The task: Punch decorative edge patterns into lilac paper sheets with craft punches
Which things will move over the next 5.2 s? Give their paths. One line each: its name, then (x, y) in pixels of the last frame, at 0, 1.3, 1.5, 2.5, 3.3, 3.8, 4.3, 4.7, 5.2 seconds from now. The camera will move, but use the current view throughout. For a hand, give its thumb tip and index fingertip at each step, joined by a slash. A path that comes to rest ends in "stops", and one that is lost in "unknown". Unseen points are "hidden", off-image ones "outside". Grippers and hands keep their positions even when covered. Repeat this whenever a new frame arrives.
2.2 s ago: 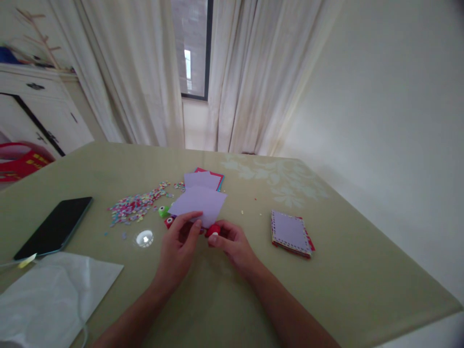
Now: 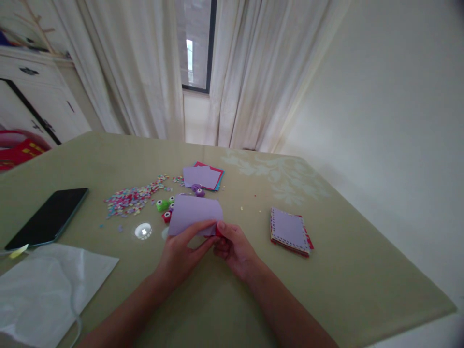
lilac paper sheet: (196, 214) (197, 210) (197, 209) (192, 207) (181, 204) (168, 195) (168, 188) (180, 192) (185, 194)
red craft punch: (218, 230) (217, 230) (216, 230) (219, 230) (231, 218) (236, 215) (235, 216) (233, 217) (232, 218)
purple craft punch: hidden hidden hidden hidden hidden (198, 220) (200, 224) (216, 223) (203, 234)
left hand: (214, 234)/(214, 223) (212, 234)/(214, 223) (213, 235)/(215, 223) (213, 238)/(208, 217) (199, 222)/(199, 214) (186, 210)/(180, 196) (180, 203)/(176, 191) (189, 207)/(142, 179) (190, 206)/(179, 193)
right hand: (217, 223)/(215, 237) (214, 225)/(209, 239) (213, 225)/(210, 240) (219, 222)/(214, 238) (222, 219)/(231, 211) (229, 215)/(231, 209) (199, 233)/(198, 220) (215, 226)/(214, 218) (200, 234)/(209, 227)

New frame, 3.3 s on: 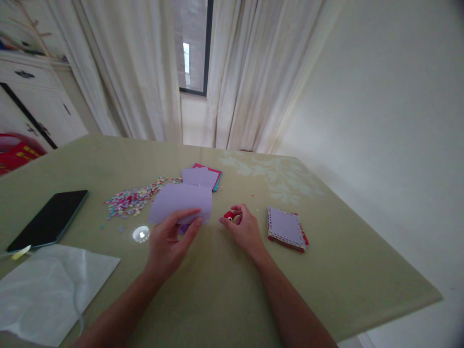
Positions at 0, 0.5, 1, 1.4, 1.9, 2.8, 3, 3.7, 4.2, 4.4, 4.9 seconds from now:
lilac paper sheet: (181, 203) (169, 195) (169, 188) (180, 192) (185, 193) (192, 197) (194, 197) (195, 198) (201, 202) (201, 200) (199, 203)
purple craft punch: hidden (198, 218) (200, 222) (216, 221) (203, 229) (212, 225) (212, 224) (211, 223) (207, 228) stops
left hand: (199, 220)/(199, 212) (187, 209)/(180, 195) (181, 203)/(176, 191) (189, 206)/(143, 180) (191, 205)/(179, 193) (199, 210)/(193, 216) (200, 211)/(194, 216) (201, 211)/(196, 215) (205, 218)/(201, 223) (207, 218)/(201, 227) (208, 219)/(202, 230)
right hand: (221, 218)/(229, 210) (228, 214)/(229, 208) (199, 232)/(198, 219) (214, 224)/(213, 218) (200, 231)/(208, 225) (213, 220)/(211, 221) (212, 221)/(212, 220) (212, 222)/(211, 221) (207, 224)/(208, 228) (208, 223)/(210, 231) (208, 223)/(210, 233)

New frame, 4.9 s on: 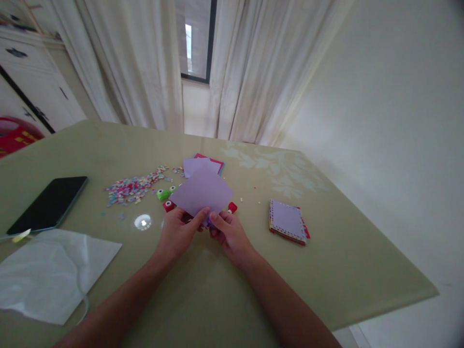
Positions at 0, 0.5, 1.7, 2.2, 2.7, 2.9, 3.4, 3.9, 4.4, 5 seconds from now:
lilac paper sheet: (202, 193) (203, 193) (169, 178) (179, 178) (183, 181) (184, 182) (193, 184) (195, 184) stops
purple craft punch: (208, 219) (209, 222) (246, 203) (243, 205) stops
green craft punch: (204, 203) (204, 203) (204, 203) (197, 208) (226, 203) (222, 208) (215, 213) stops
left hand: (210, 210)/(203, 220) (211, 211)/(204, 221) (186, 194)/(186, 210) (189, 193)/(189, 207) (195, 197)/(194, 213) (196, 198)/(195, 212) (201, 202)/(198, 214) stops
right hand: (211, 213)/(212, 224) (210, 214)/(209, 223) (237, 198)/(241, 199) (197, 218)/(200, 199) (217, 205)/(217, 201) (212, 212)/(217, 204) (215, 207)/(214, 212) (212, 209)/(214, 210) (211, 211)/(213, 210) (209, 211)/(215, 210)

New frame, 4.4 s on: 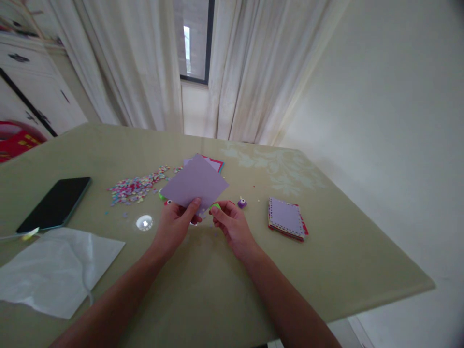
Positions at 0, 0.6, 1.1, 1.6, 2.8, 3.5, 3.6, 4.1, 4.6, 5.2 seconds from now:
lilac paper sheet: (195, 183) (197, 184) (200, 187) (206, 189) (196, 183) (151, 166) (159, 167) (186, 178) (195, 183) (198, 187)
green craft punch: (215, 207) (216, 207) (214, 211) (212, 214) (217, 212) (225, 212) stops
purple craft punch: (182, 217) (182, 217) (182, 217) (182, 217) (182, 217) (182, 217) (186, 221) (217, 206) (213, 207) (213, 209)
left hand: (202, 200)/(199, 212) (204, 201)/(201, 211) (206, 203)/(202, 211) (209, 207)/(204, 217) (201, 202)/(199, 215) (170, 183)/(170, 195) (174, 185)/(174, 197) (195, 198)/(192, 212) (202, 203)/(198, 216) (207, 206)/(200, 216)
right hand: (211, 208)/(213, 208) (208, 209)/(215, 207) (207, 211)/(211, 211) (210, 208)/(214, 217) (217, 202)/(217, 207) (187, 226)/(186, 207) (183, 231)/(183, 213) (207, 212)/(214, 202) (214, 207)/(217, 202) (215, 204)/(215, 210)

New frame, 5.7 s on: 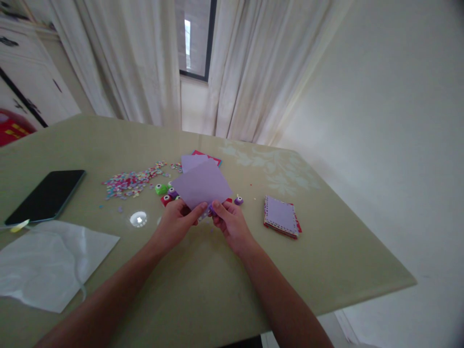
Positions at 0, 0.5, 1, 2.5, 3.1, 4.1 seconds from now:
lilac paper sheet: (202, 185) (202, 186) (186, 174) (190, 179) (197, 185) (202, 187)
purple craft punch: (212, 207) (211, 208) (227, 198) hidden hidden hidden
left hand: (208, 205)/(200, 215) (209, 205)/(202, 215) (195, 196)/(190, 213) (200, 199)/(195, 214) (204, 202)/(198, 215) (207, 206)/(200, 215)
right hand: (213, 202)/(213, 214) (212, 202)/(213, 212) (223, 198)/(222, 194) (219, 200)/(219, 197) (216, 202)/(216, 204) (219, 199)/(216, 210)

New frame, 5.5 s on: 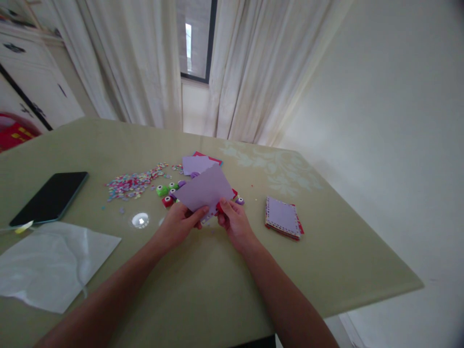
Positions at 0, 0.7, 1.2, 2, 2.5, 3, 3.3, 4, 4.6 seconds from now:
lilac paper sheet: (205, 189) (205, 190) (204, 191) (180, 172) (168, 168) (174, 171) (182, 175) (184, 177) (192, 182)
red craft punch: (220, 207) (219, 207) (218, 209) (233, 203) (230, 201) hidden hidden hidden hidden
purple craft punch: hidden hidden hidden hidden (191, 194) (204, 197) (213, 189) (213, 191) (211, 195)
left hand: (209, 208)/(203, 218) (209, 209)/(203, 218) (209, 208)/(206, 215) (192, 192)/(189, 210) (174, 181)/(177, 197) (188, 188)/(187, 204) (194, 194)/(190, 211) (194, 194)/(191, 212) (199, 199)/(194, 213)
right hand: (221, 198)/(218, 213) (219, 199)/(218, 214) (217, 202)/(217, 213) (227, 200)/(226, 200) (189, 211)/(189, 194) (201, 199)/(203, 193) (211, 189)/(215, 187) (214, 189)/(214, 190) (212, 188)/(212, 198)

